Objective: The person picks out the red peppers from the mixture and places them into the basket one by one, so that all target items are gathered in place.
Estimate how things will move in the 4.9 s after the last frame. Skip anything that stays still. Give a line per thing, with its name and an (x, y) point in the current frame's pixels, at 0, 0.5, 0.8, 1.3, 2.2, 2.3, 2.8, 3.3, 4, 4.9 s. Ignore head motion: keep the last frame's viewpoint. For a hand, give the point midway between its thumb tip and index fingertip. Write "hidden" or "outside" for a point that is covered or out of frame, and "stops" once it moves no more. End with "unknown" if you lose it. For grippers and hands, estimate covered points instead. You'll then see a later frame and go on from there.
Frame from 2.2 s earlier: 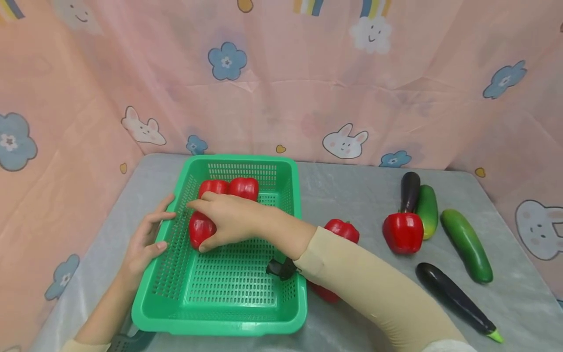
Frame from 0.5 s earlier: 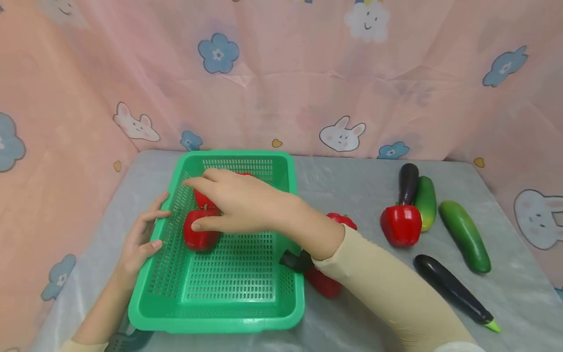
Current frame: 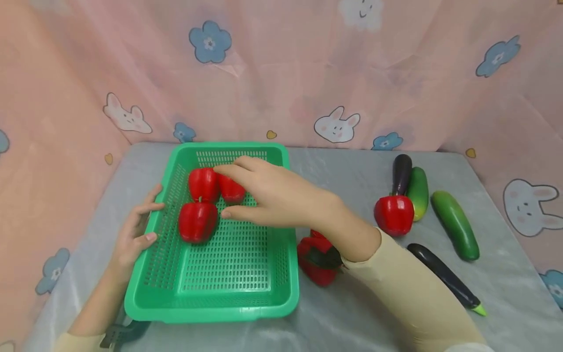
red bell pepper: (394, 215) (394, 215) (394, 215) (394, 215) (394, 215) (394, 215) (395, 215) (393, 215) (381, 205) (319, 192)
right hand: (232, 193) (291, 190) (333, 191) (386, 197) (405, 209) (405, 210) (403, 212) (401, 212) (390, 204) (328, 185)

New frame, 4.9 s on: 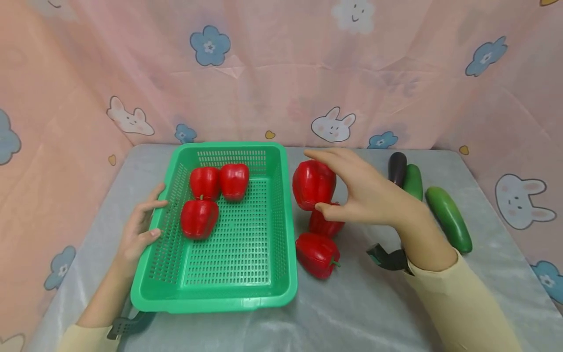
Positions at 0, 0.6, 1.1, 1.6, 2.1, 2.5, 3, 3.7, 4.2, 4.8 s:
red bell pepper: (314, 186) (278, 187) (251, 192) (236, 201) (230, 210) (229, 212) stops
right hand: (324, 181) (286, 184) (255, 190) (243, 202) (237, 209) (236, 211) (238, 216) (236, 213) (235, 211) (233, 205)

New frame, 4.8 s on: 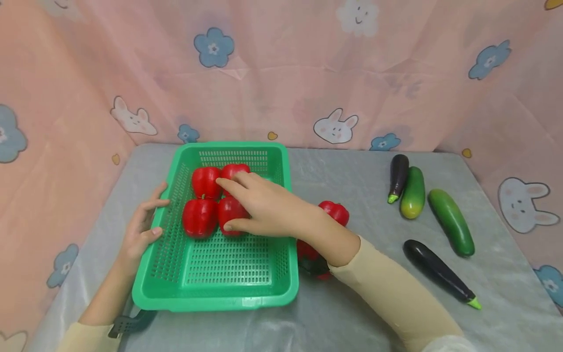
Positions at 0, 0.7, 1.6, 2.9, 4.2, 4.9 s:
red bell pepper: (331, 217) (331, 217) (329, 219) (332, 217) (329, 201) (312, 196)
right hand: (235, 205) (299, 199) (331, 211) (337, 215) (333, 198) (314, 192)

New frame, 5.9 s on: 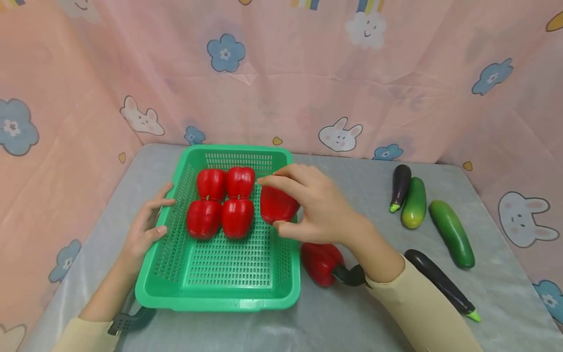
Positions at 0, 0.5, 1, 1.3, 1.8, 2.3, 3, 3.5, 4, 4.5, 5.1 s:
red bell pepper: (280, 200) (262, 202) (246, 207) (238, 209) (220, 213) (206, 213) (176, 231) (177, 257) (186, 264) (191, 266) (190, 268)
right hand: (280, 203) (262, 208) (245, 215) (236, 219) (218, 220) (206, 219) (177, 231) (178, 254) (185, 257) (191, 259) (190, 257)

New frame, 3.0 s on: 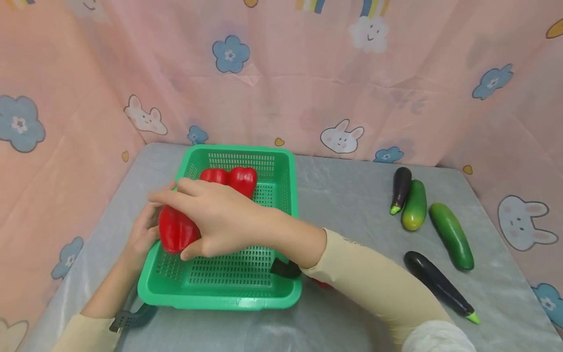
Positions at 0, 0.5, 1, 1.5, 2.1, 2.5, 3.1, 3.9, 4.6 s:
red bell pepper: (180, 228) (180, 255) (189, 262) (194, 264) (193, 266) (192, 267) (194, 262) stops
right hand: (181, 229) (181, 251) (187, 255) (193, 257) (192, 255) (194, 254) (194, 252) (198, 232) (234, 212)

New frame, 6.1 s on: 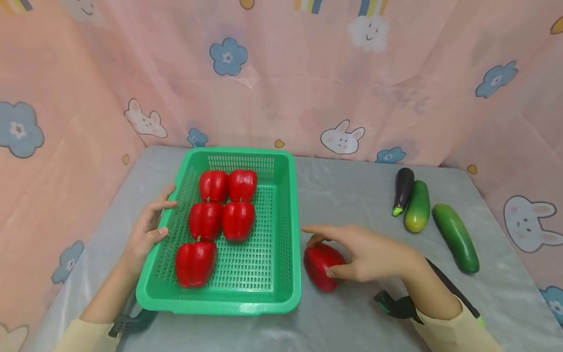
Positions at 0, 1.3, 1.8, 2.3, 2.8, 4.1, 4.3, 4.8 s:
red bell pepper: (325, 267) (327, 231) (337, 228) (337, 229) (337, 233) (336, 216) (338, 210) (334, 206)
right hand: (325, 248) (344, 200) (350, 192) (341, 216) (336, 228) (343, 210) (346, 205) (342, 203)

